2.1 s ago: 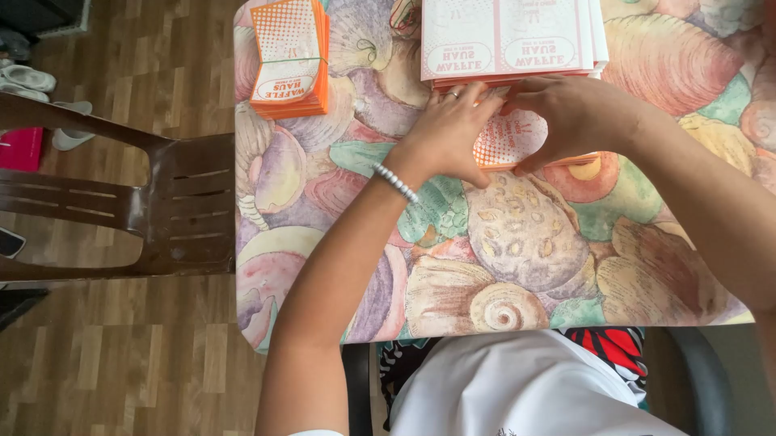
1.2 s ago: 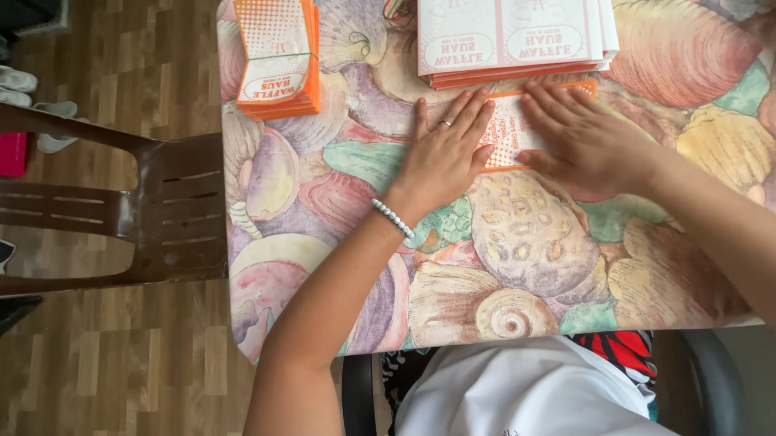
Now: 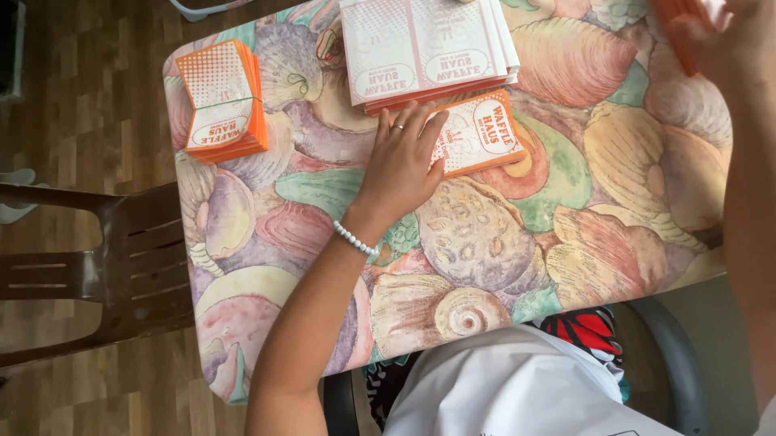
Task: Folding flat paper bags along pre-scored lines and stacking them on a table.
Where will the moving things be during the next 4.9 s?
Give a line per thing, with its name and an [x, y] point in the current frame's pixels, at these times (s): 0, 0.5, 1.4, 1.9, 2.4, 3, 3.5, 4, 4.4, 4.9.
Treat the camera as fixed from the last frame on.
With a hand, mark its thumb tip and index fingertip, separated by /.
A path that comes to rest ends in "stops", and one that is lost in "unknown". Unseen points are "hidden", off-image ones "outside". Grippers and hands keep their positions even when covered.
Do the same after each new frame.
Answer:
orange-and-white Waffle Haus paper bag: hidden hidden [483, 186] [304, 125] [472, 185] [353, 137] [474, 227] [474, 227] hidden hidden
orange-and-white Waffle Haus paper bag: hidden hidden hidden [471, 227] [502, 262] hidden hidden hidden hidden hidden
orange-and-white Waffle Haus paper bag: hidden hidden hidden hidden hidden hidden hidden [592, 78] [483, 222] [503, 186]
left hand: [441, 160]/[444, 115] [428, 187]/[426, 161] [414, 184]/[412, 177] [254, 136]/[255, 127] [411, 187]/[403, 193] [297, 145]/[297, 133] [412, 211]/[436, 220] [416, 199]/[412, 162] [426, 198]/[420, 210] [414, 184]/[416, 182]

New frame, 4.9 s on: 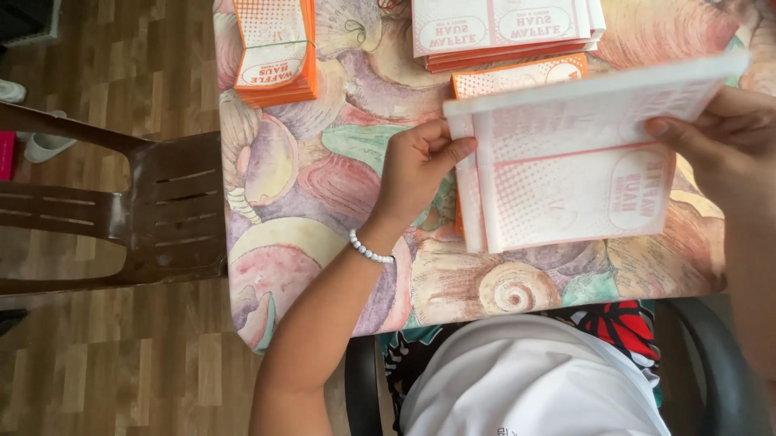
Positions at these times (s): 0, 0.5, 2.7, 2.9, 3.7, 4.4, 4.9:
orange-and-white Waffle Haus paper bag: [570, 155] [397, 60] [557, 193] [567, 242] stops
orange-and-white Waffle Haus paper bag: hidden [555, 189] [535, 151] hidden hidden hidden hidden
orange-and-white Waffle Haus paper bag: hidden hidden hidden hidden [541, 186] [555, 194] [555, 194]
left hand: [474, 143]/[475, 142] [339, 77]/[337, 61] [482, 168]/[507, 171] [452, 155]/[476, 174] [480, 218]/[460, 170] [462, 178]/[464, 146] [499, 217]/[522, 184]
right hand: [650, 124]/[655, 97] [657, 196]/[596, 174] unknown

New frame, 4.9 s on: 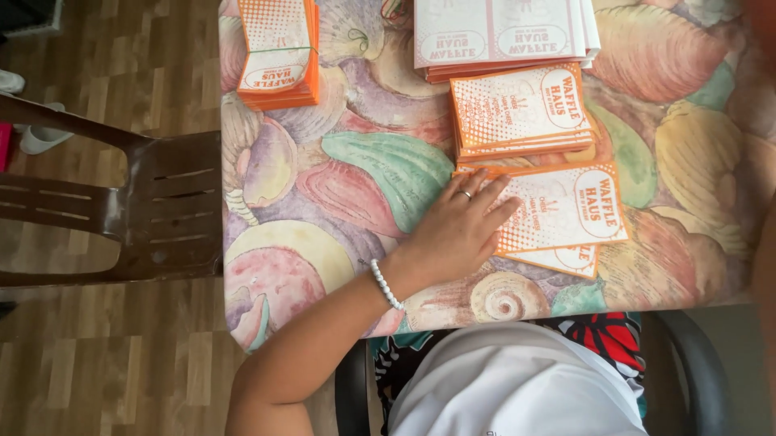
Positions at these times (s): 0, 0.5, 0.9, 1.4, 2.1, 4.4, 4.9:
orange-and-white Waffle Haus paper bag: hidden [572, 117] [550, 146] [449, 131] [556, 144] [532, 232] [532, 232]
orange-and-white Waffle Haus paper bag: hidden hidden hidden [595, 126] [527, 247] hidden hidden
orange-and-white Waffle Haus paper bag: hidden hidden hidden hidden hidden [638, 64] [512, 172]
left hand: [499, 235]/[522, 204] [517, 133]/[503, 76] [480, 129]/[476, 133] [411, 96]/[407, 92] [483, 133]/[488, 122] [482, 190]/[477, 143] [471, 176]/[479, 162]

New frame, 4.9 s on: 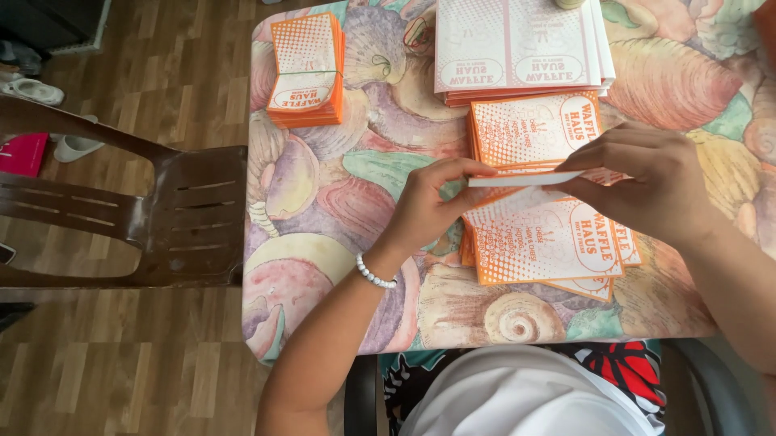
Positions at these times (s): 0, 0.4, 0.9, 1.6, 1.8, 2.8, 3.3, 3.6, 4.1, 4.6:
orange-and-white Waffle Haus paper bag: [527, 184] [533, 174] [552, 176] [420, 111] [502, 143] [531, 158] [533, 273] stops
orange-and-white Waffle Haus paper bag: hidden hidden hidden [562, 226] [559, 253] hidden hidden hidden hidden hidden
orange-and-white Waffle Haus paper bag: hidden hidden hidden hidden hidden hidden hidden hidden [514, 193] [541, 177]
left hand: [487, 187]/[495, 174] [479, 174]/[485, 178] [461, 160]/[467, 165] [360, 117]/[365, 121] [416, 136]/[410, 157] [436, 150]/[438, 158] [478, 203]/[494, 216] [471, 185]/[488, 181] [474, 179]/[463, 187] [464, 169]/[437, 189]
right hand: [548, 186]/[561, 166] [573, 166]/[571, 147] [598, 157]/[616, 110] [633, 220]/[590, 197] [659, 222]/[624, 144] [662, 191]/[636, 168] unknown

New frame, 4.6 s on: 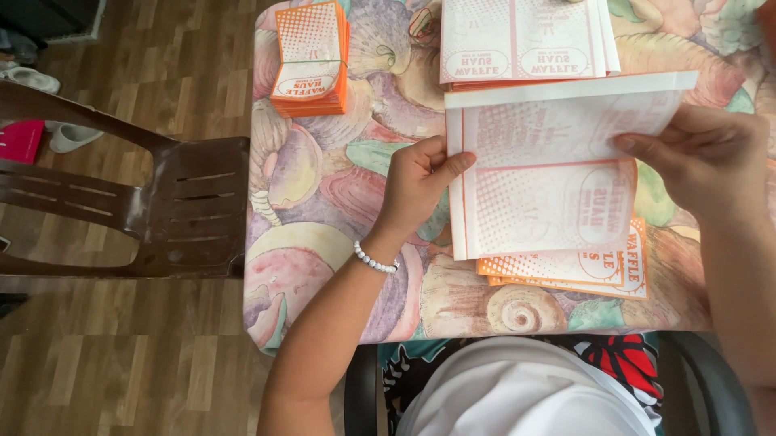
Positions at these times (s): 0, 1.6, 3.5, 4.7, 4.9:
orange-and-white Waffle Haus paper bag: [552, 163] [475, 169] [572, 253] stops
orange-and-white Waffle Haus paper bag: hidden hidden [653, 77] [480, 126] [441, 81]
orange-and-white Waffle Haus paper bag: hidden hidden hidden [622, 152] [598, 223]
left hand: [472, 157]/[444, 177] [463, 153]/[454, 166] [491, 162]/[477, 111] [442, 136]/[444, 128] [385, 110]/[385, 112]
right hand: [620, 143]/[633, 117] [663, 137]/[680, 107] [706, 72]/[710, 70] [685, 141]/[702, 118] [677, 199]/[642, 187]

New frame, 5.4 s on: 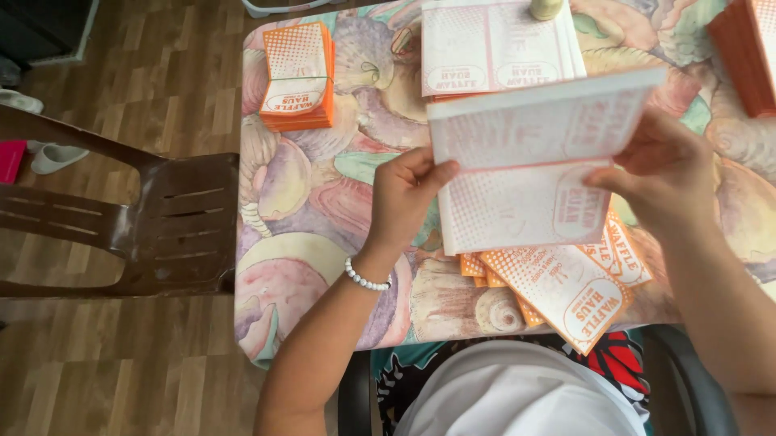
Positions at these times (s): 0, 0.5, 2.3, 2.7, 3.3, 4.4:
orange-and-white Waffle Haus paper bag: [533, 163] [551, 190] [541, 211] [541, 211] [541, 211] hidden
orange-and-white Waffle Haus paper bag: hidden hidden hidden hidden [528, 167] [401, 88]
left hand: [456, 165]/[460, 153] [465, 178]/[460, 188] [506, 269]/[529, 232] [500, 191]/[497, 151] [463, 154]/[463, 167] [355, 96]/[355, 89]
right hand: [590, 179]/[607, 120] [617, 183]/[617, 168] unknown

